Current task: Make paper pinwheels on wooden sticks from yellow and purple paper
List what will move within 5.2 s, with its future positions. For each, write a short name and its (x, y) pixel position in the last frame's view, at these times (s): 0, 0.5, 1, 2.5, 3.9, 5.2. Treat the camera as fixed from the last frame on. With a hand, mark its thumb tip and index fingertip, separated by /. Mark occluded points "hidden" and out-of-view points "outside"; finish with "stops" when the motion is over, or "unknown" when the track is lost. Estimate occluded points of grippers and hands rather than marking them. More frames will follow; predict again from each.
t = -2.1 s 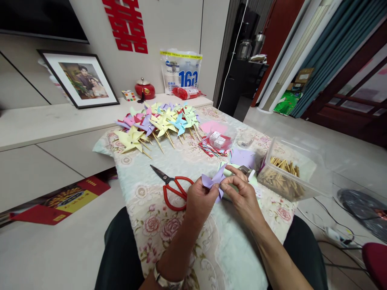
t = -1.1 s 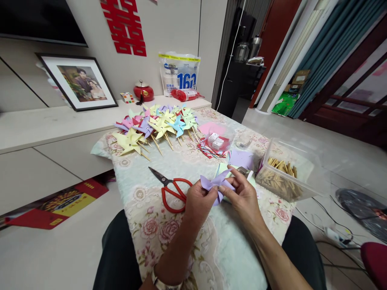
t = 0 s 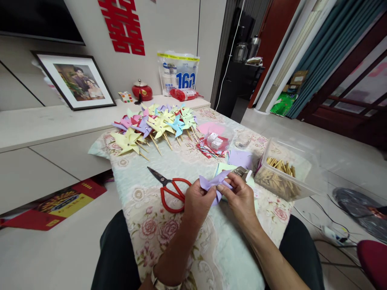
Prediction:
right hand: (218, 185)/(220, 174) (219, 184)/(221, 174) (220, 188)/(219, 180) (268, 152)/(266, 157) unknown

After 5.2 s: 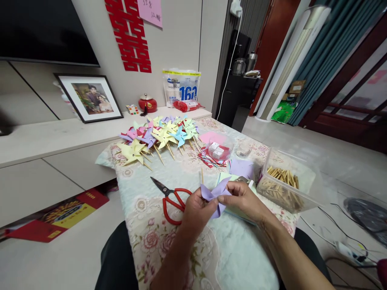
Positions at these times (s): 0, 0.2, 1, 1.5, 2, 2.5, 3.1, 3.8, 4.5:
purple paper pinwheel: (216, 195) (229, 196) (217, 257) (227, 273) (233, 222) (231, 204) (236, 207) stops
wooden stick: (203, 182) (201, 185) (211, 198) (206, 216) (205, 215) (211, 200) (219, 201) stops
left hand: (221, 199)/(215, 197) (210, 190)/(216, 193) (193, 184)/(195, 182) (207, 187)/(204, 180) (213, 191)/(212, 183) (214, 194)/(215, 191) (220, 201)/(224, 195) stops
right hand: (218, 198)/(219, 199) (233, 197)/(228, 193) (221, 258)/(218, 261) (225, 282)/(223, 286) (234, 223)/(227, 224) (230, 198)/(223, 201) (232, 197)/(226, 203) stops

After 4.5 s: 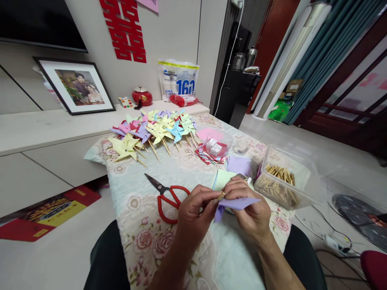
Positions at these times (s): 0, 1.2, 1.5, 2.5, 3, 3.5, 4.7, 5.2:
purple paper pinwheel: (234, 205) (233, 203) (232, 204) (233, 202) (235, 208) (221, 199) (219, 176) (217, 175)
left hand: (218, 201)/(223, 195) (217, 203)/(225, 197) (215, 202)/(224, 197) (214, 205)/(223, 200) (214, 207)/(225, 203) (215, 205)/(222, 203) (222, 178)/(215, 183) (221, 175)/(215, 182)
right hand: (230, 198)/(225, 203) (230, 200)/(227, 203) (229, 199)/(223, 197) (230, 196)/(223, 197) (231, 199)/(224, 201) (226, 194)/(224, 197) (226, 176)/(223, 171) (234, 173)/(226, 166)

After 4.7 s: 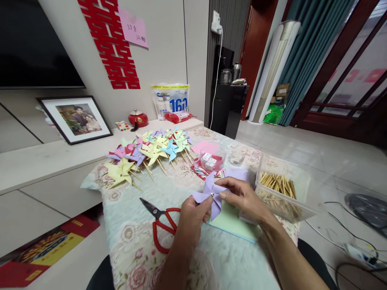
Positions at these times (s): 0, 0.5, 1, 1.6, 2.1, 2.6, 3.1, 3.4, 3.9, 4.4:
purple paper pinwheel: (212, 195) (209, 194) (211, 197) (202, 191) (206, 193) (193, 188) (203, 180) (202, 182) (200, 182) (208, 185)
wooden stick: hidden hidden hidden (201, 228) (204, 227) (200, 219) (206, 219) (205, 222) (207, 220) (224, 195)
left hand: (215, 196)/(209, 202) (212, 194)/(208, 202) (216, 196)/(211, 204) (205, 192)/(201, 195) (210, 194)/(206, 200) (197, 188)/(194, 196) (204, 194)/(192, 185) (202, 194)/(198, 192) (199, 193)/(197, 189) (190, 193)/(189, 178)
right hand: (218, 194)/(216, 188) (226, 191)/(216, 185) (225, 191)/(215, 189) (215, 191)/(216, 197) (213, 194)/(213, 198) (198, 226)/(205, 226) (199, 219)/(207, 225) (198, 223)/(208, 228) (201, 222)/(209, 226) (236, 201)/(231, 208)

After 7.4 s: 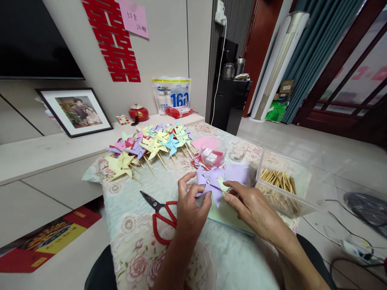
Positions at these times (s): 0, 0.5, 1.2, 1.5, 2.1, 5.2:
purple paper pinwheel: (209, 182) (210, 182) (210, 180) (211, 182) (228, 164) (130, 160)
wooden stick: hidden hidden (223, 195) (225, 197) (229, 200) (144, 178)
left hand: (206, 192)/(207, 194) (208, 193)/(209, 194) (207, 191)/(208, 192) (208, 192)/(206, 186) (228, 210)/(225, 207) (262, 285)/(257, 274)
right hand: (223, 193)/(221, 189) (221, 192)/(223, 189) (217, 201)/(224, 207) (220, 202)/(230, 209) (222, 184)/(226, 192) (191, 215)/(185, 218)

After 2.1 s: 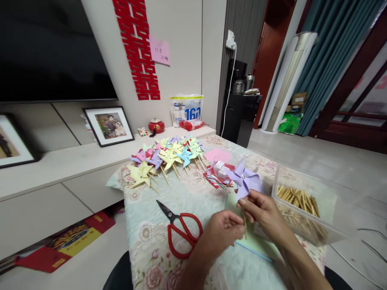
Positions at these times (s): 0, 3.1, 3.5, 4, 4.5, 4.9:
purple paper pinwheel: (243, 179) (150, 170) stops
wooden stick: (244, 215) (161, 187) stops
left hand: (243, 226)/(240, 223) outside (261, 258)/(262, 254) (260, 255)/(261, 250) (264, 259)/(264, 253) (265, 260)/(264, 253)
right hand: (237, 198)/(241, 207) (207, 227)/(201, 230) (255, 174)/(252, 176) (246, 182)/(247, 179) (247, 181)/(248, 178) (248, 178)/(249, 174)

